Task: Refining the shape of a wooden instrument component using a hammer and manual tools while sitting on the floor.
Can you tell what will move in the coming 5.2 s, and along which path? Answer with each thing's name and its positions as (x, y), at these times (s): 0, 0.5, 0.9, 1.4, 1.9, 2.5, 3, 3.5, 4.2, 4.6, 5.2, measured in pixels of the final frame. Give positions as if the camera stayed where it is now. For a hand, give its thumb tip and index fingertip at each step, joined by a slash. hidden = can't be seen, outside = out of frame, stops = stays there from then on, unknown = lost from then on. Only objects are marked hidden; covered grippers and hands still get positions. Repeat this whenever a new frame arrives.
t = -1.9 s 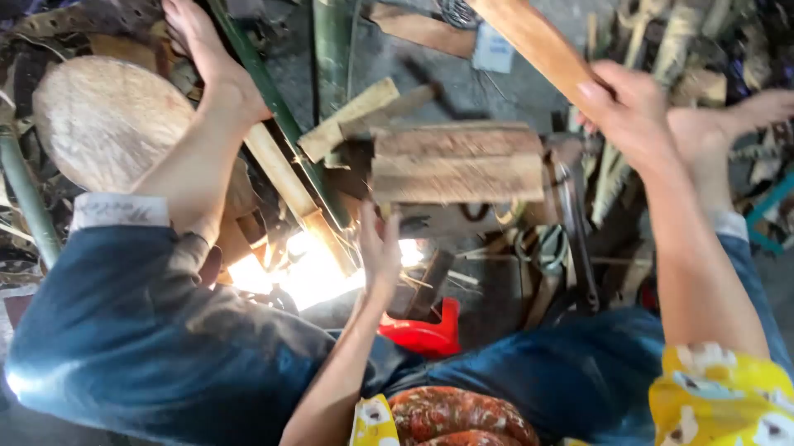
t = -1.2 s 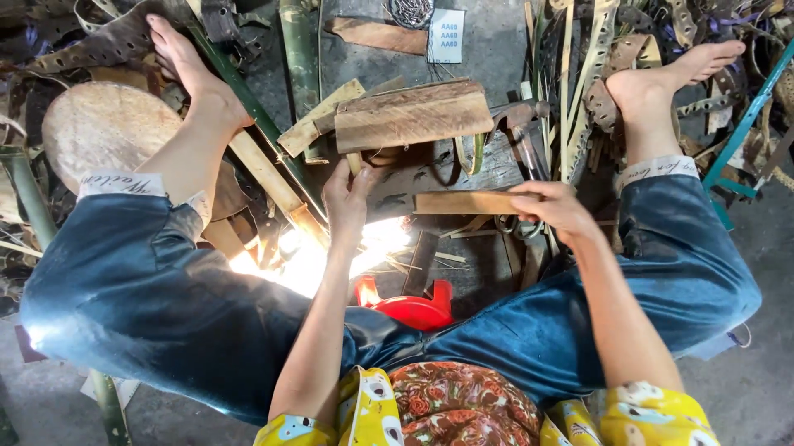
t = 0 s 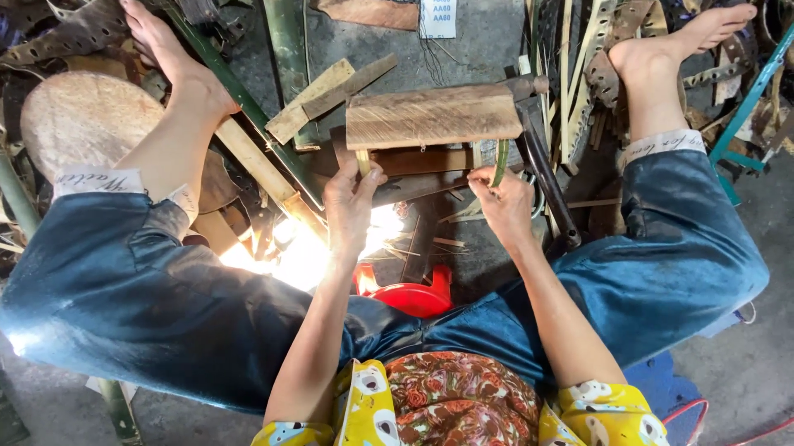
wooden slat frame with bamboo hoops: (433, 119) (433, 130) (418, 112) (418, 127) stops
flat brown wooden slat: (424, 161) (421, 164) (412, 158) (406, 160) (407, 165) (407, 163) (407, 162) hidden hidden hidden hidden
left hand: (378, 168)/(382, 170) (378, 175)/(383, 173) (365, 158)/(368, 155) (368, 178)/(370, 174) (329, 157)/(348, 174) (343, 168)/(346, 156) (344, 146)/(345, 153) (363, 176)/(347, 149) (362, 166)/(348, 163) (365, 162)/(349, 164) (350, 223)/(354, 212)
right hand: (470, 181)/(468, 176) (464, 193)/(469, 179) (457, 172)/(450, 162) (464, 181)/(448, 169) (466, 182)/(447, 175) (463, 181)/(441, 176) (461, 180)/(443, 176) (469, 174)/(451, 170) stops

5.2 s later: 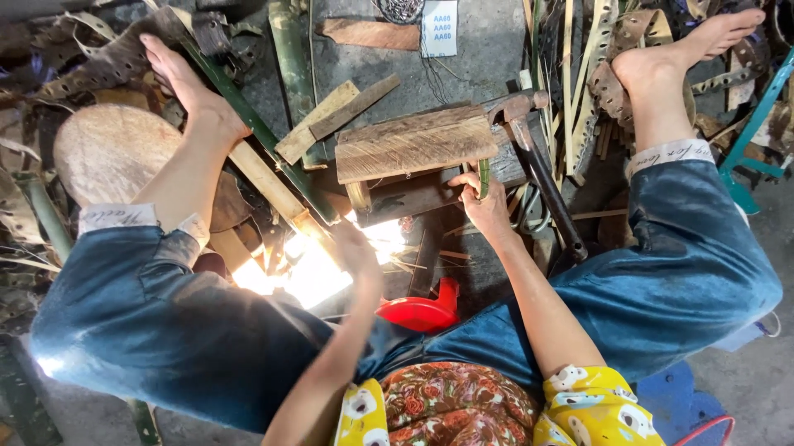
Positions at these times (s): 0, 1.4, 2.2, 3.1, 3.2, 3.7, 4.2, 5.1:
left hand: (349, 238)/(353, 227) (439, 185)/(451, 167) (458, 189)/(446, 178) outside/(143, 17) outside/(142, 16) outside/(142, 22) (407, 151)/(396, 119) (467, 194)/(467, 163)
right hand: (471, 189)/(452, 182) (455, 190)/(454, 190) (452, 16)/(450, 13) (411, 8)/(416, 11) (413, 9)/(415, 9) outside (523, 67)/(520, 60) (481, 150)/(485, 151)

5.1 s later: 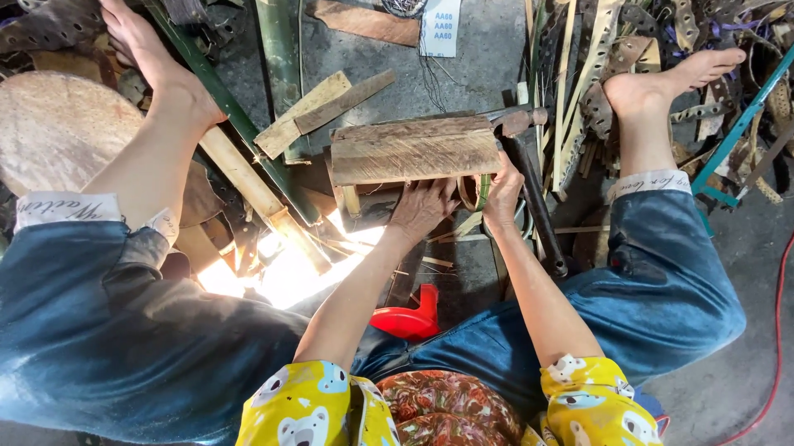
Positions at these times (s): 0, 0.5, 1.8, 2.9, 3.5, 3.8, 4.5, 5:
wooden slat frame with bamboo hoops: (416, 152) (415, 152) (411, 134) (401, 156) (414, 147) (415, 149) (416, 148) (416, 155)
left hand: (453, 202)/(456, 171) (454, 202)/(454, 173) (463, 167)/(460, 157) (411, 189)/(423, 172) (386, 203)/(343, 195) (373, 194)/(357, 186) (369, 195)/(374, 198) (373, 204)/(377, 208)
right hand: (474, 160)/(477, 161) (499, 158)/(487, 164) (459, 164)/(461, 167) (468, 182)/(467, 194) (457, 190)/(467, 203) stops

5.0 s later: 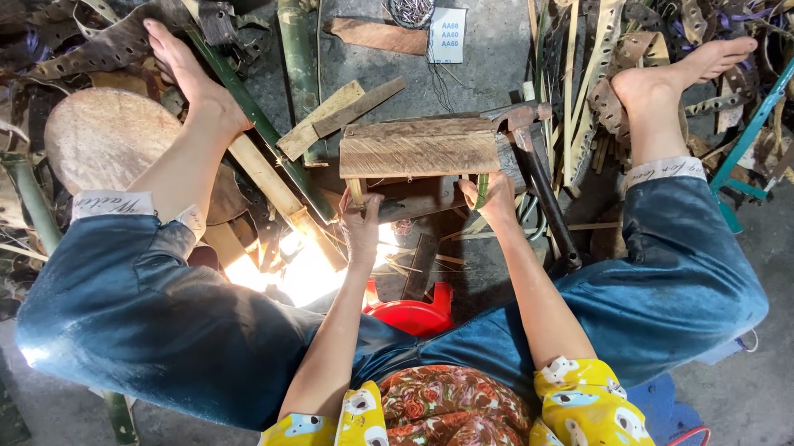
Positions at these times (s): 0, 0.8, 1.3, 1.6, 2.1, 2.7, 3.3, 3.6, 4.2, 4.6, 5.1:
left hand: (379, 196)/(383, 200) (378, 201)/(383, 205) (377, 198)/(381, 201) (377, 196)/(381, 199) (381, 196)/(387, 195) (382, 193)/(388, 191) (382, 208)/(353, 190) (445, 195)/(455, 184) (440, 196)/(465, 172) stops
right hand: (461, 182)/(473, 201) (464, 180)/(472, 199) (463, 181)/(471, 199) (464, 180)/(471, 191) (458, 179)/(471, 189) (458, 175)/(471, 188) (461, 178)/(471, 184) (467, 176)/(473, 187) (469, 185)/(473, 177) (496, 173)/(488, 159) (486, 151)/(483, 157)

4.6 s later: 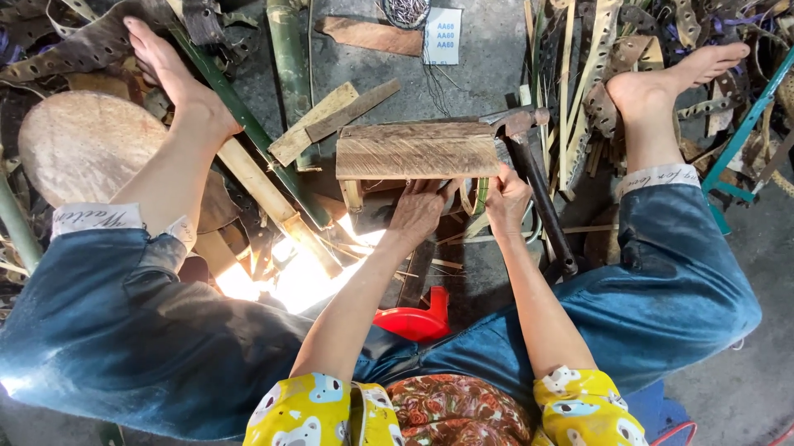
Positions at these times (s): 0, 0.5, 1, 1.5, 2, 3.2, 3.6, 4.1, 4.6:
left hand: (436, 204)/(462, 177) (436, 205)/(461, 178) (440, 203)/(461, 179) (462, 191)/(456, 192) (461, 187)/(456, 186) (463, 182)/(460, 177) (461, 184)/(457, 181) (463, 183)/(449, 168) (462, 183)/(451, 168)
right hand: (494, 180)/(486, 166) (484, 158)/(481, 164) (475, 175)/(471, 175) (477, 168)/(484, 174) (455, 180)/(470, 165) (481, 164)/(486, 159) (490, 178)/(492, 171) (483, 176)/(477, 182) (473, 168)/(472, 186)

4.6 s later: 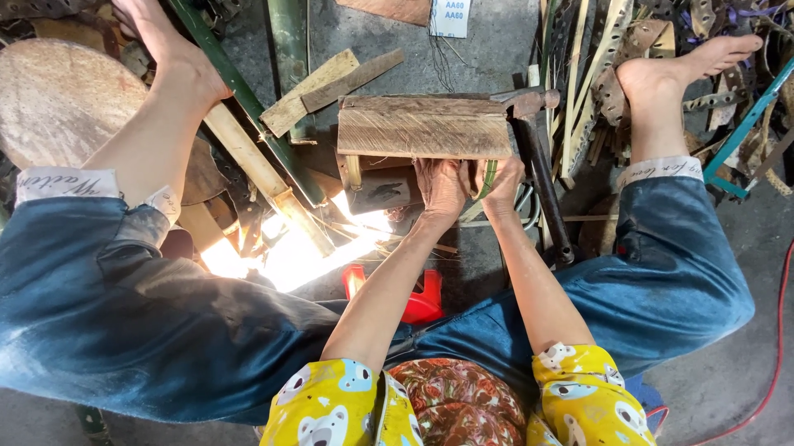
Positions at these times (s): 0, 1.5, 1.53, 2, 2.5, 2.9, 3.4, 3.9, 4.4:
claw hammer with dark handle: (543, 168) (520, 212) (518, 213) (519, 205) (518, 203) (514, 207) stops
right hand: (481, 152)/(478, 170) (535, 163)/(514, 182) (528, 166)/(509, 185) (518, 164)/(507, 187) (515, 162)/(507, 164) (507, 168)/(493, 194) (515, 170)/(501, 189) (503, 171)/(498, 184) (510, 171)/(501, 183)

